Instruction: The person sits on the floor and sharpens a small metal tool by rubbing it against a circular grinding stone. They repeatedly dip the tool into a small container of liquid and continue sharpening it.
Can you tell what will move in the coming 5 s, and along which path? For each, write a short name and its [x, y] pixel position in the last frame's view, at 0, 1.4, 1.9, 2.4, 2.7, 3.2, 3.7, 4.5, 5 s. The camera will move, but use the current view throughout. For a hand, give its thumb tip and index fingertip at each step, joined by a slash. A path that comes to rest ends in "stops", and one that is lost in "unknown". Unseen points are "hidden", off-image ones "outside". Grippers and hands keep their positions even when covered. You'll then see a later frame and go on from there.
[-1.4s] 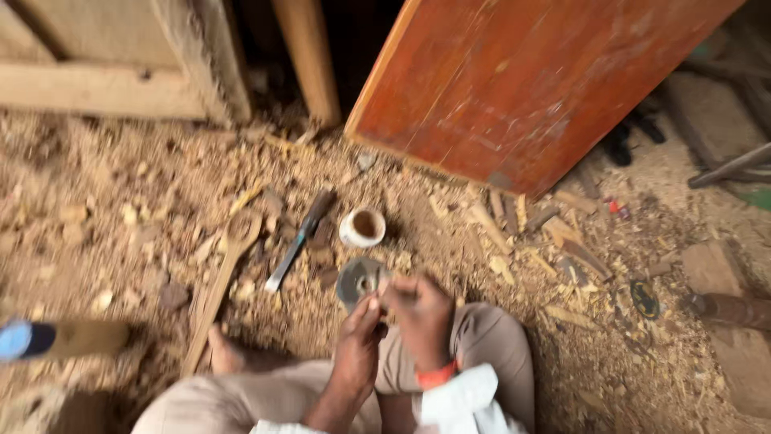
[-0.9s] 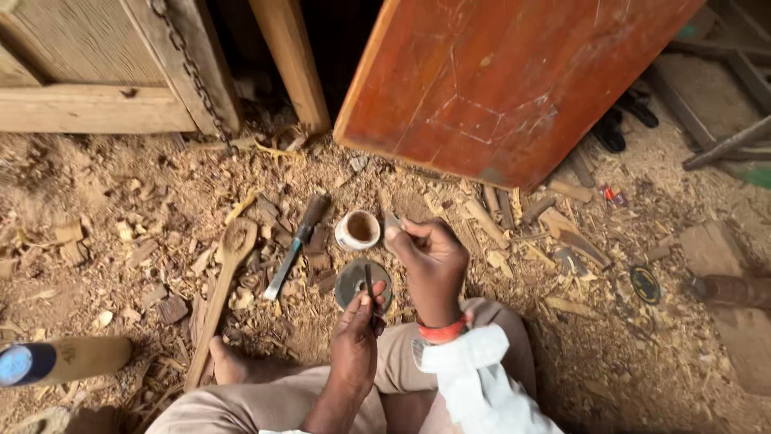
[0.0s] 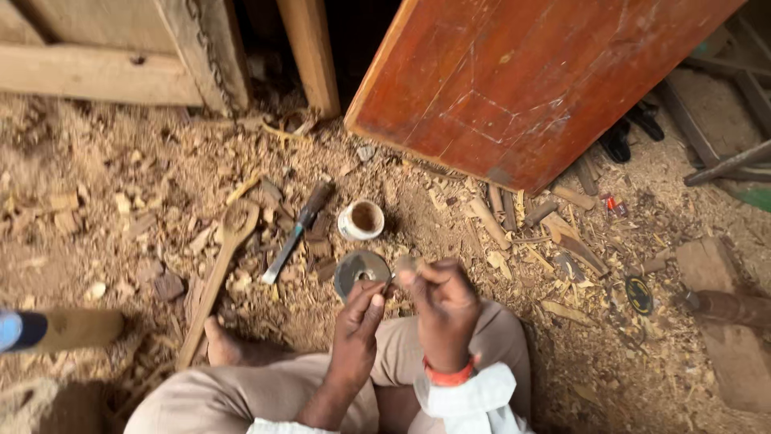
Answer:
small metal carving tool: [384, 286] [398, 287] [399, 284] [402, 286] [401, 286] [402, 292] [400, 293] [397, 282] [388, 294]
small sharpening stone fragment: [406, 268] [420, 287] [434, 277] [442, 278] [426, 281] [435, 280] [417, 291] [416, 262] [440, 267]
right hand: [412, 278]/[418, 273] [431, 284]/[436, 273] [445, 284]/[448, 275] [449, 281]/[453, 273] [436, 286]/[441, 274] [440, 291]/[443, 282] [426, 290]/[430, 282] [421, 288]/[425, 282] [445, 268]/[445, 263]

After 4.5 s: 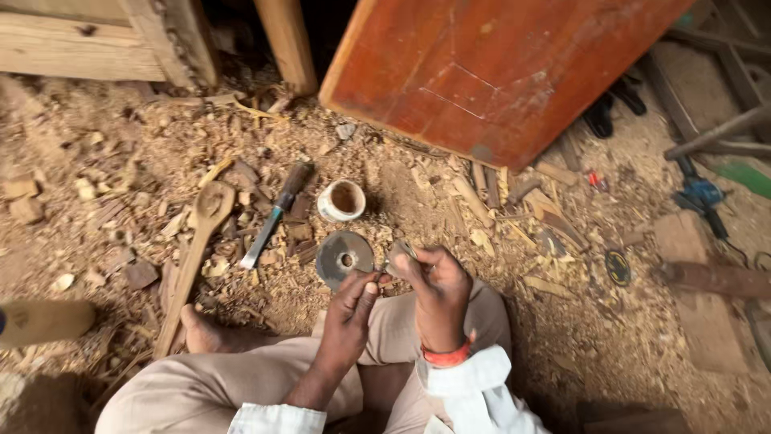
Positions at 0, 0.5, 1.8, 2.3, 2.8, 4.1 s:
small metal carving tool: [381, 274] [372, 286] [367, 279] [366, 278] [370, 284] [413, 266]
small sharpening stone fragment: [399, 253] [423, 257] [382, 262] [384, 261] [386, 256] [441, 246]
left hand: [377, 298]/[383, 287] [368, 292]/[386, 287] [358, 282]/[378, 272] [357, 283]/[376, 270] [366, 289]/[384, 283] [402, 278]/[418, 267]
right hand: [404, 279]/[408, 272] [428, 258]/[429, 253] [377, 281]/[388, 269] [383, 273]/[388, 270] [385, 273]/[389, 269] [440, 259]/[442, 259]

